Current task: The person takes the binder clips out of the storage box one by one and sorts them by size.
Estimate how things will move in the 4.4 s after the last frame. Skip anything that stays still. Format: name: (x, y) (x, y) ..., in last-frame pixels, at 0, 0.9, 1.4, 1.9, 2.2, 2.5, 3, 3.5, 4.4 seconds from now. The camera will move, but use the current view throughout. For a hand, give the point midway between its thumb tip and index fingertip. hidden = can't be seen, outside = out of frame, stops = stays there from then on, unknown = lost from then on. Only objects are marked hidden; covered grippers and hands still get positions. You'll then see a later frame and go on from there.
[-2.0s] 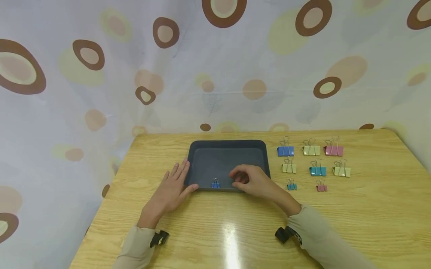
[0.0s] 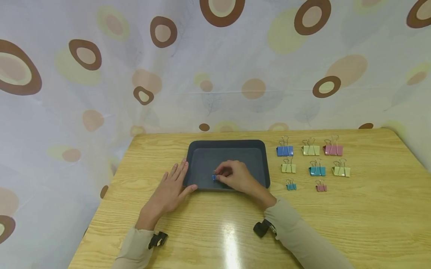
small blue binder clip: (215, 177) (234, 176) (253, 180) (275, 182) (294, 182) (309, 185) (322, 183) (333, 182) (343, 190)
right hand: (221, 175) (240, 175) (259, 178) (281, 180) (300, 180) (313, 184) (327, 182) (337, 181) (347, 187)

